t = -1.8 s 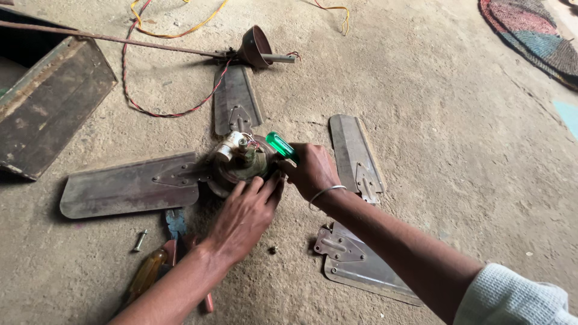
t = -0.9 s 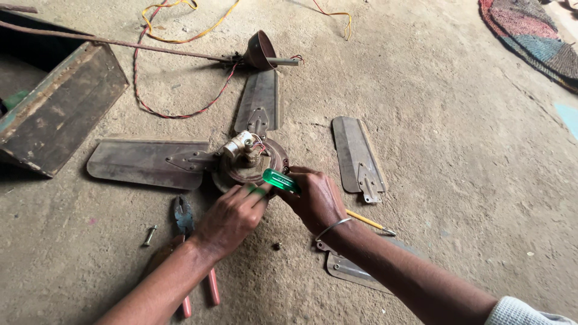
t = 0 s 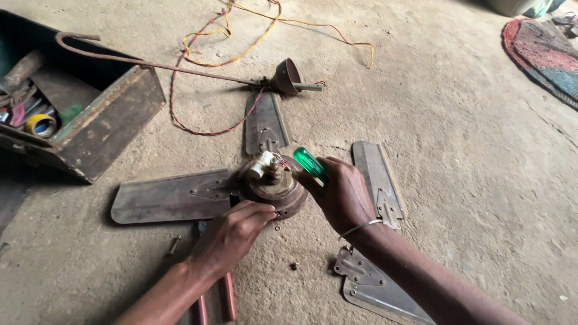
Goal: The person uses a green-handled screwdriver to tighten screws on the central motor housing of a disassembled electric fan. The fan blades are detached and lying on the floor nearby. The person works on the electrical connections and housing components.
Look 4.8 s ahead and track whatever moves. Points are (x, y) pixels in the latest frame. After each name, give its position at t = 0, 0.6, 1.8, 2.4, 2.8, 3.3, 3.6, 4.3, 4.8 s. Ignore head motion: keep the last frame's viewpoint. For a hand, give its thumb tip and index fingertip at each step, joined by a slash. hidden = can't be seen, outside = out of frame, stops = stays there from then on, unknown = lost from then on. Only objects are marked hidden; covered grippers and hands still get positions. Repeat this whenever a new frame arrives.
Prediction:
green-handled screwdriver: (312, 166) (265, 144) (250, 111) (247, 114) (252, 111) (255, 109) (248, 117) (252, 120) (251, 122)
ceiling fan motor with two attached blades: (273, 186) (260, 189) (263, 190) (265, 192) (272, 193) (270, 193) (268, 192) (268, 194) (272, 193)
left hand: (261, 223)/(270, 215) (287, 215)/(288, 189) (263, 208)/(262, 207) (255, 205)/(254, 207) (234, 202)/(234, 186) (234, 210)/(227, 174) (234, 213)/(222, 176) (242, 222)/(227, 189) (248, 210)/(240, 205)
right hand: (298, 177)/(312, 180) (248, 156)/(264, 158) (223, 110)/(238, 112) (228, 114)/(249, 111) (240, 93)/(252, 85) (244, 87)/(256, 78) (233, 90)/(254, 88) (237, 90)/(257, 86) (234, 91)/(257, 80)

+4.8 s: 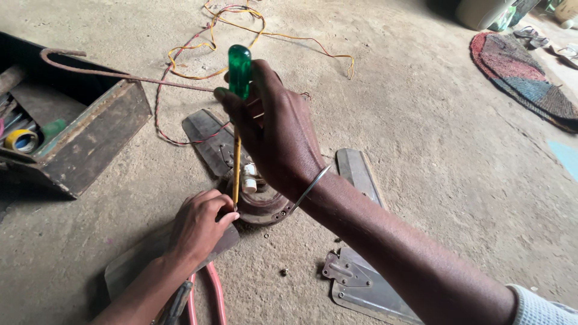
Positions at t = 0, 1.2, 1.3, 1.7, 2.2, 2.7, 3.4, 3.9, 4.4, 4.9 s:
green-handled screwdriver: (238, 126) (240, 126) (240, 125) (249, 121) (256, 117) (247, 123) (244, 123) (243, 121) (241, 118) (242, 115)
left hand: (238, 216)/(229, 211) (239, 217)/(233, 210) (239, 217)/(235, 206) (240, 214)/(235, 205) (230, 224)/(238, 207) (224, 225)/(230, 212) (225, 216)/(232, 204) (233, 201)/(226, 198) stops
right hand: (220, 97)/(242, 87) (223, 98)/(245, 77) (223, 96)/(246, 74) (233, 92)/(255, 75) (241, 88)/(266, 70) (232, 93)/(256, 77) (229, 93)/(253, 78) (231, 94)/(253, 77) (230, 95)/(251, 80) (230, 90)/(254, 75)

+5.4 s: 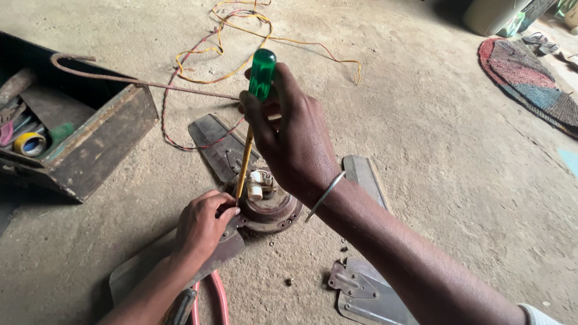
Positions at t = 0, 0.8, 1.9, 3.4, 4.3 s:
left hand: (237, 210)/(232, 204) (237, 210)/(232, 205) (232, 211)/(232, 203) (253, 71)/(248, 52) (253, 72)/(250, 52)
right hand: (242, 95)/(258, 87) (242, 81)/(258, 50) (240, 80)/(260, 48) (240, 94)/(258, 70) (238, 97)/(255, 74)

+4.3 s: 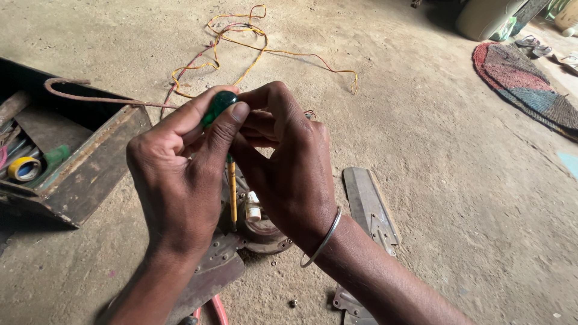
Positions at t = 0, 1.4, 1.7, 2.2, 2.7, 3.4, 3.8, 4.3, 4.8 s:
green-handled screwdriver: (231, 161) (247, 104) (251, 103) (248, 104) (243, 105) (241, 107) (237, 108) (234, 165) (232, 110)
left hand: (239, 107)/(236, 85) (254, 111)/(259, 93) (259, 110)/(263, 92) (267, 104)/(263, 87) (265, 111)/(265, 93) (267, 111)/(256, 88) (269, 112)/(260, 93) (252, 103)/(255, 88) (255, 116)/(248, 103)
right hand: (224, 132)/(243, 107) (226, 118)/(229, 94) (232, 118)/(229, 120) (234, 119)/(225, 133) (228, 136)/(236, 118) (235, 139)/(235, 127) (235, 143)/(250, 117) (234, 140)/(243, 124) (234, 141)/(238, 112)

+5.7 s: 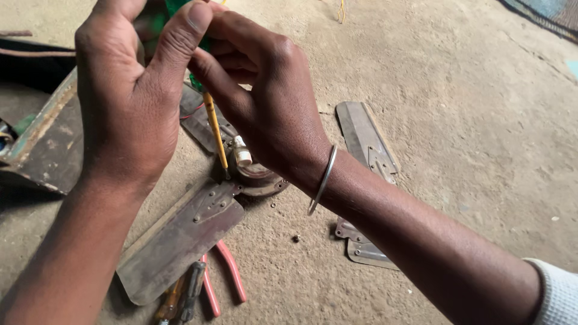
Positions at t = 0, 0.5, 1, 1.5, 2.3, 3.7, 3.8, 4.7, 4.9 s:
green-handled screwdriver: (203, 88) (197, 78) (200, 87) (196, 36) (186, 34) (195, 35) (197, 31) (217, 89) (219, 87)
left hand: (201, 21)/(202, 12) (198, 6)/(201, 12) (198, 25)/(201, 11) (206, 32)/(215, 26) (198, 26)/(206, 24) (209, 19)/(205, 7) (215, 25)/(212, 8) (231, 37)/outside (229, 33)/outside
right hand: (193, 59)/(199, 16) (187, 59)/(186, 3) (197, 74)/(200, 35) (203, 76)/(206, 48) (191, 76)/(194, 42) (201, 73)/(201, 43) (206, 74)/(204, 49) (217, 73)/(218, 48) (217, 67)/(223, 39)

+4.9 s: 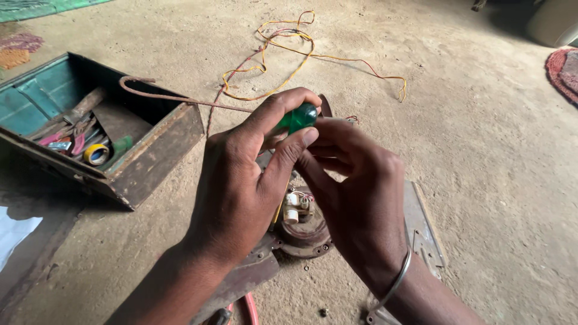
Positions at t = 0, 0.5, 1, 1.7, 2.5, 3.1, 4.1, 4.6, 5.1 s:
green-handled screwdriver: (293, 168) (288, 168) (301, 122) (296, 124) (302, 124) (292, 167) (286, 122) (286, 171) (288, 128)
left hand: (314, 131)/(315, 102) (312, 134)/(316, 108) (322, 133)/(322, 100) (324, 132)/(318, 110) (325, 133)/(328, 116) (314, 131)/(321, 103) (312, 126)/(312, 109) (313, 133)/(313, 106) (314, 131)/(296, 118)
right hand: (294, 149)/(303, 126) (292, 152)/(302, 131) (298, 144)/(307, 125) (295, 149)/(309, 140) (300, 149)/(305, 128) (296, 142)/(303, 126) (280, 156)/(296, 124) (291, 146)/(295, 119) (290, 149)/(300, 130)

